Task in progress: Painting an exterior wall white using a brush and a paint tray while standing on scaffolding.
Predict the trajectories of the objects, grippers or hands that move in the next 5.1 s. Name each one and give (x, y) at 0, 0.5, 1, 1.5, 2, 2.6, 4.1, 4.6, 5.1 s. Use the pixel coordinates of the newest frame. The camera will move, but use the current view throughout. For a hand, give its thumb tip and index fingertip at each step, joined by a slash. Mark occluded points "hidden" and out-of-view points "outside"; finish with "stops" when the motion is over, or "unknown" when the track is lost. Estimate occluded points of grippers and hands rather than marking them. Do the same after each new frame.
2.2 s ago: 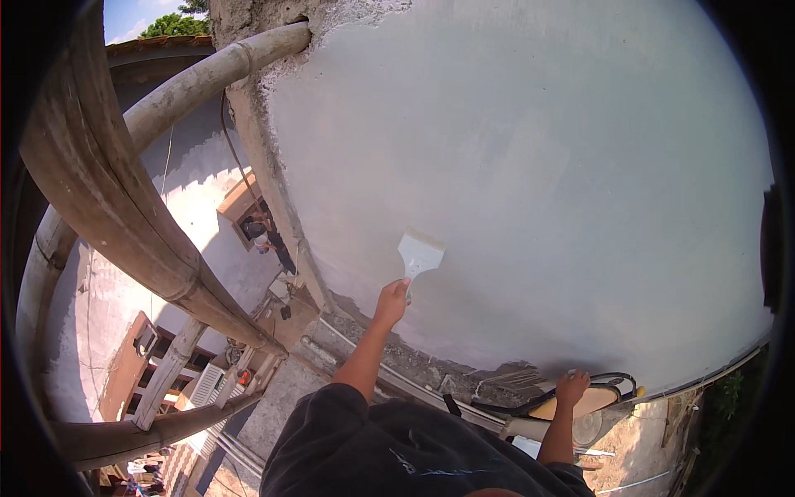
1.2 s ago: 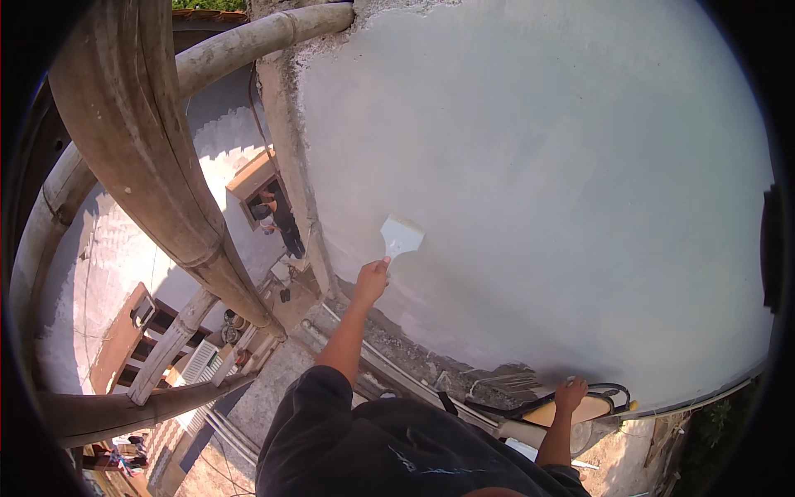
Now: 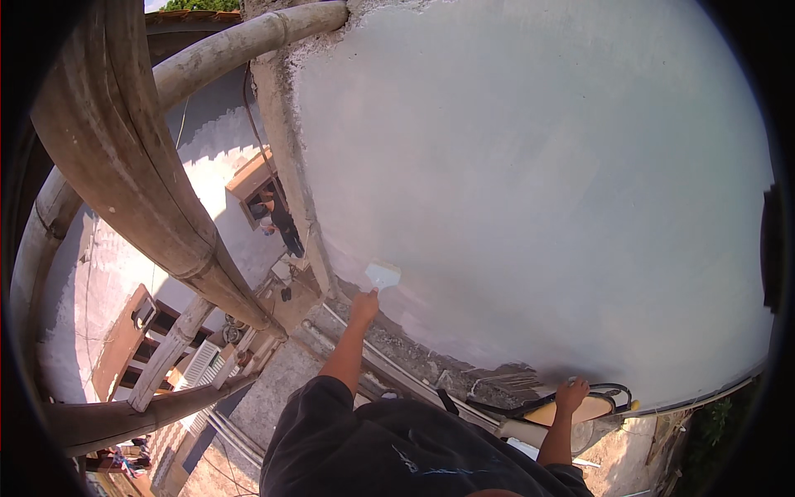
wide paint-covered brush: (381, 278) (400, 193) (385, 252) (399, 233) (440, 330) (489, 435) (511, 455) stops
left hand: (375, 288)/(375, 300) (385, 221)/(386, 240) (375, 268)/(380, 282) (383, 252)/(384, 270) (434, 368)/(438, 371) (472, 463)/(474, 462) (472, 481)/(476, 467) stops
right hand: (566, 385)/(577, 379) (567, 386)/(577, 381) (567, 384)/(577, 380) (564, 384)/(576, 377) (517, 407)/(525, 399) (474, 470)/(475, 462) (518, 458)/(522, 457) (507, 463)/(511, 460) (517, 461)/(522, 460)

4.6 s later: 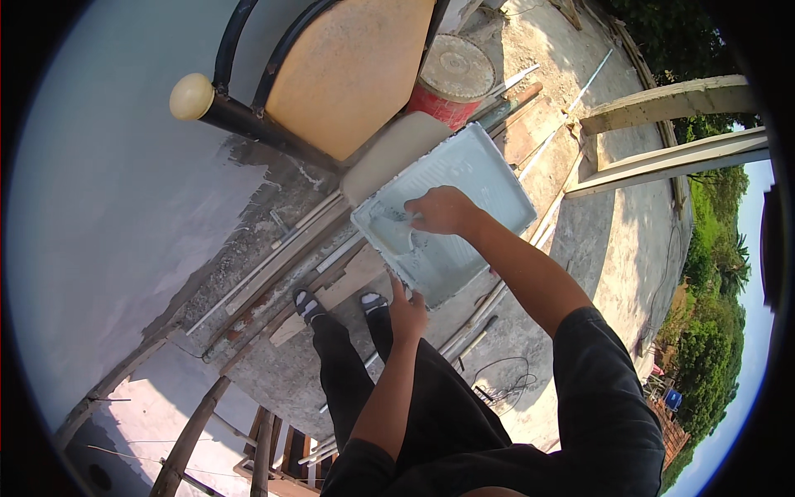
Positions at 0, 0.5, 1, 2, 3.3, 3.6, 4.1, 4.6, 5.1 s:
wide paint-covered brush: (397, 226) (404, 218) (422, 254) (437, 269) (458, 208) (456, 219) (439, 203) (419, 256) (442, 270)
left hand: (416, 293)/(390, 272) (415, 294)/(391, 271) (416, 293)/(392, 273) (420, 294)/(399, 271) (425, 294)/(404, 272) stops
right hand: (417, 226)/(417, 214) (424, 208)/(428, 196) (447, 257)/(446, 245) (458, 271)/(463, 259) (481, 205)/(486, 193) (480, 226)/(482, 213) (461, 204)/(459, 194) (446, 261)/(445, 256) (464, 275)/(468, 264)

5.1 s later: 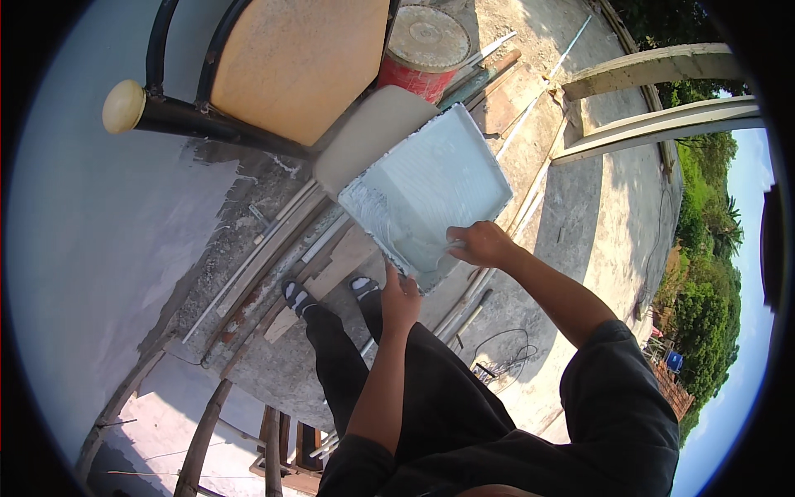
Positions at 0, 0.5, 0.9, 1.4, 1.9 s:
wide paint-covered brush: (429, 250) (428, 254) (489, 237) (302, 273) hidden
left hand: (410, 279)/(392, 256) (394, 273)/(364, 254) (393, 291)/(375, 271) (254, 405)/(248, 392) (283, 416)/(268, 407)
right hand: (452, 253)/(456, 240) (461, 263)/(468, 250) (521, 267)/(523, 279) (408, 325)/(409, 335) unknown

